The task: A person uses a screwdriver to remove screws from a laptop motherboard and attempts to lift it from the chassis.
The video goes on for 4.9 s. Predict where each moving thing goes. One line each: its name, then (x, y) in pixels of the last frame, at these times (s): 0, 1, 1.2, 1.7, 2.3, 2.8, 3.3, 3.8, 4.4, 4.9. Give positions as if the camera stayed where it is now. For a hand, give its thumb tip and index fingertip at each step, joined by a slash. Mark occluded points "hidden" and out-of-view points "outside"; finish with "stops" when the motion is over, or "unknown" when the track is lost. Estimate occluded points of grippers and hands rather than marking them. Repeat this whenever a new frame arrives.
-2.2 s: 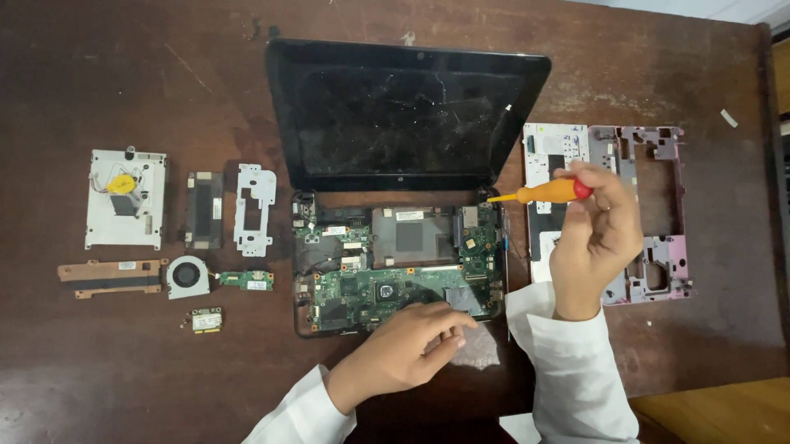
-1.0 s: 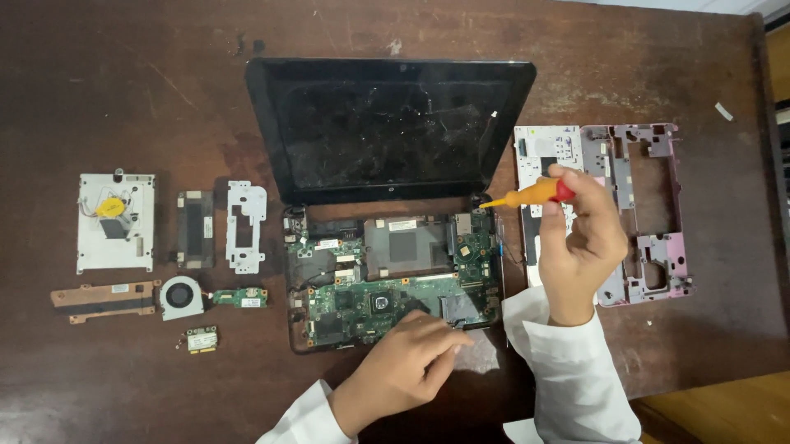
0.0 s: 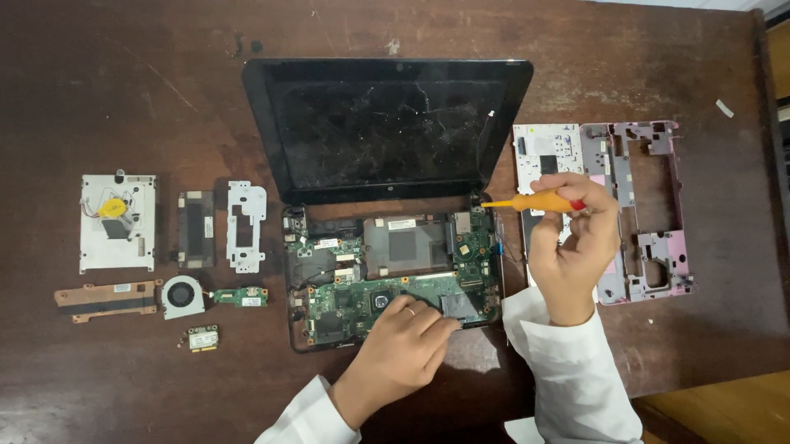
orange screwdriver with red cap: (535, 201) (502, 247) (460, 269) (423, 276) (457, 282) (444, 278) (445, 274) (445, 273) (445, 272) (454, 281)
left hand: (440, 332)/(452, 329) (399, 275)/(402, 274) (394, 281)/(397, 290) (397, 292)/(382, 313) (447, 324)/(446, 330) (443, 317)/(444, 320) (445, 314)/(443, 316) (445, 316)/(444, 315) (443, 317)/(443, 314) (449, 325)/(445, 328)
right hand: (553, 216)/(561, 195) (541, 226)/(539, 221) (433, 280)/(417, 278) (397, 298)/(388, 298) (437, 262)/(434, 255) (591, 310)/(589, 302) (567, 301)/(568, 296) (567, 297)/(570, 293) (569, 300)/(572, 298) (565, 307)/(565, 313)

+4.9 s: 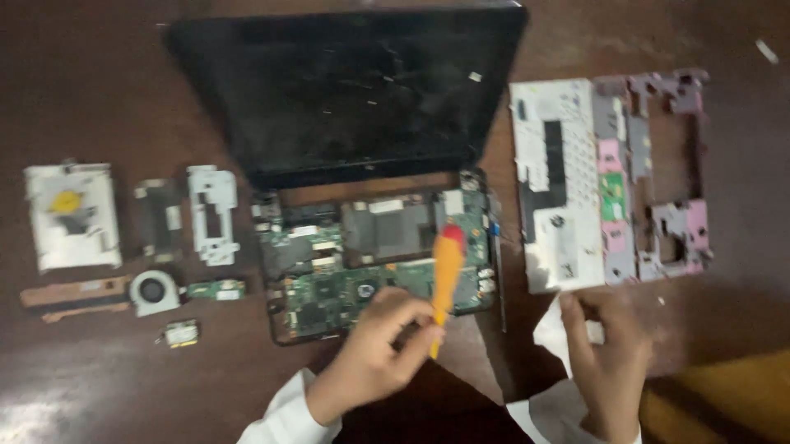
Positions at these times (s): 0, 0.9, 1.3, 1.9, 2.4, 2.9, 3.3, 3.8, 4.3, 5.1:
orange screwdriver with red cap: (446, 279) (263, 207) (253, 186) (323, 163) (280, 237) (330, 169) (343, 175) (320, 202) (272, 205) (205, 218)
left hand: (439, 328)/(436, 331) (311, 317)/(311, 296) (327, 321)/(322, 311) (298, 311)/(303, 312) (240, 305)/(248, 310) outside (243, 210)/(245, 196) (244, 230)/(245, 229) (264, 262)/(277, 213) (244, 237)/(258, 211)
right hand: (570, 300)/(570, 305) (272, 217)/(242, 198) (261, 196)/(247, 170) (307, 168)/(354, 118) (256, 242)/(265, 232) (309, 173)/(373, 122) (325, 175)/(382, 132) (306, 203)/(362, 172) (275, 204)/(272, 198) (202, 243)/(188, 237)

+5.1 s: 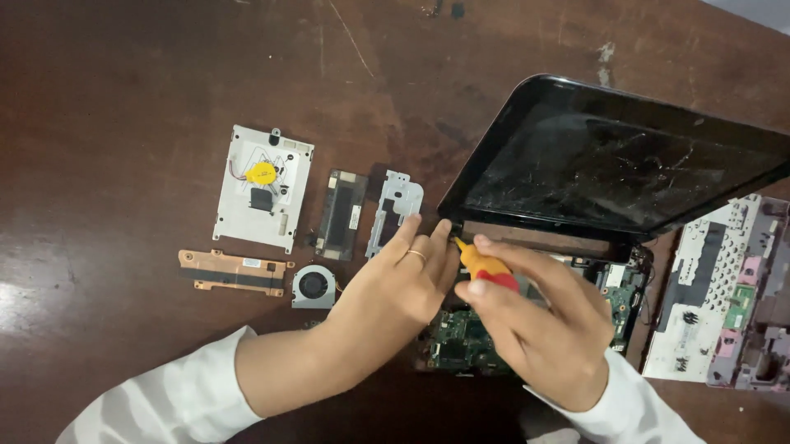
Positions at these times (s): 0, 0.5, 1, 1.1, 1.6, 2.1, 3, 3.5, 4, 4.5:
orange screwdriver with red cap: (483, 265) (493, 240) (505, 262) (502, 272) (525, 308) (521, 304) (529, 295) (537, 287) (530, 286) (547, 281)
left hand: (435, 263)/(457, 241) (430, 260)/(450, 232) (434, 268)/(457, 242) (435, 269)/(458, 248) (445, 242)/(429, 224) (455, 254)/(436, 236) (448, 254)/(438, 234) (449, 253)/(442, 234) (448, 249)/(440, 228) (417, 271)/(453, 241)
right hand: (460, 284)/(470, 283) (498, 253)/(506, 228) (511, 283)/(511, 273) (495, 300)/(502, 278) (507, 309)/(501, 299) (517, 309)/(521, 290) (549, 308)/(525, 295) (558, 299)/(549, 264) (557, 304)/(537, 282) (574, 296)/(550, 265)

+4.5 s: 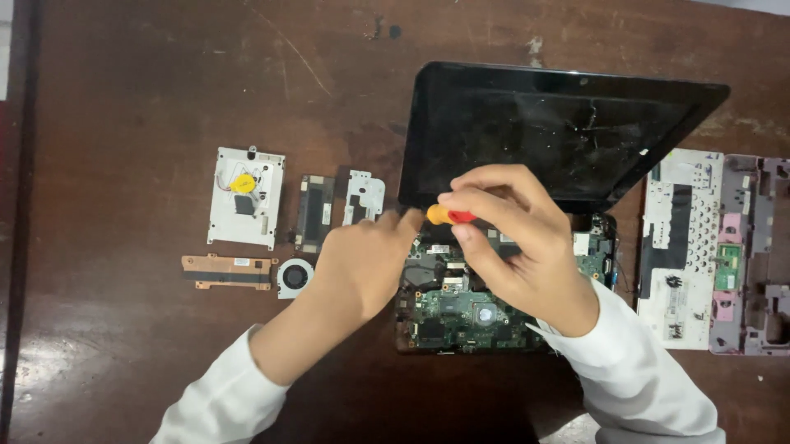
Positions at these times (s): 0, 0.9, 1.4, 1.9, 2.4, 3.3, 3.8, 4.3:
orange screwdriver with red cap: (442, 215) (460, 232) (463, 250) (439, 275) (409, 224) (400, 224) (407, 210) (437, 203)
long screwdriver with clear blue handle: hidden (616, 288) (616, 288) (616, 288) (616, 288) (618, 319) (731, 404) (496, 294)
left hand: (382, 252)/(411, 221) (420, 306)/(425, 303) (573, 366)/(586, 360) (439, 259)/(454, 233) (429, 229)/(410, 203) (420, 229)/(403, 206) (427, 218)/(411, 202) (445, 209)/(423, 203)
right hand: (464, 223)/(445, 201) (461, 232)/(449, 219) (465, 253)/(442, 242) (474, 280)/(455, 270) (586, 323)/(593, 293) (600, 318)/(613, 310) (737, 400)/(755, 364) (495, 300)/(524, 330)

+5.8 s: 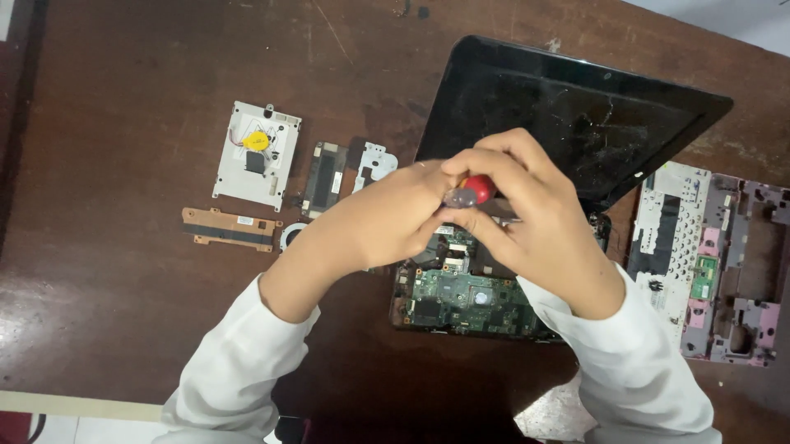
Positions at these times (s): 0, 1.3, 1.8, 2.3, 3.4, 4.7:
orange screwdriver with red cap: (472, 187) (489, 173) (487, 185) (466, 184) (458, 178) (470, 179)
long screwdriver with clear blue handle: (459, 197) (466, 153) (474, 190) (445, 228) (434, 200) (436, 208)
left hand: (453, 214)/(465, 199) (445, 182)/(457, 166) (439, 216)/(468, 201) (408, 228)/(443, 229) (421, 213)/(431, 201) (421, 221)/(436, 203)
right hand: (446, 213)/(448, 169) (474, 179)/(486, 164) (465, 199)/(478, 172) (447, 203)/(465, 170) (453, 190)/(454, 164) (486, 183)/(472, 153)

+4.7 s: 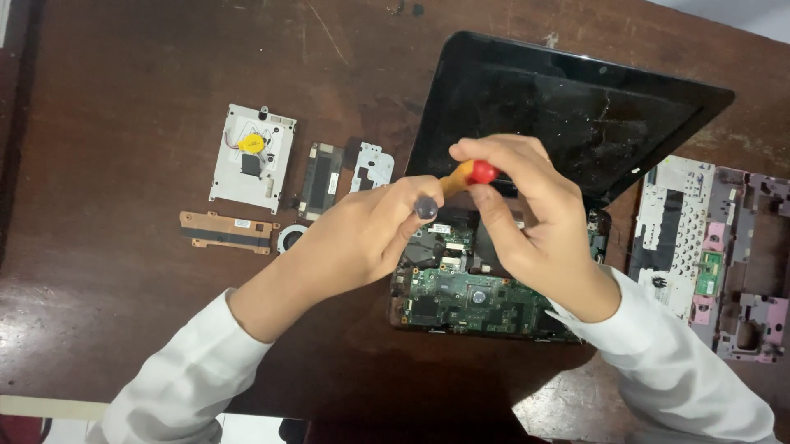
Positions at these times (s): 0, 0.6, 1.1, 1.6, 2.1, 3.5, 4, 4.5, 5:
orange screwdriver with red cap: (463, 178) (463, 181) (468, 175) (474, 170) (468, 175) (482, 193) (489, 192) (556, 209) (707, 258)
long screwdriver with clear blue handle: (425, 208) (424, 209) (420, 209) (416, 207) (414, 206) (413, 203) (411, 201) (423, 209) (488, 220)
left hand: (417, 221)/(431, 203) (416, 220)/(429, 206) (419, 217)/(427, 206) (417, 215)/(428, 202) (411, 217)/(426, 202) (413, 212)/(422, 205) (412, 213)/(419, 205) (422, 218)/(432, 212) (518, 239)/(514, 209)
right hand: (480, 181)/(464, 152) (481, 188)/(470, 154) (474, 183)/(473, 139) (492, 176)/(484, 141) (494, 180)/(474, 147) (482, 209)/(490, 207) (503, 207)/(522, 214) (593, 225)/(624, 245) (748, 264)/outside

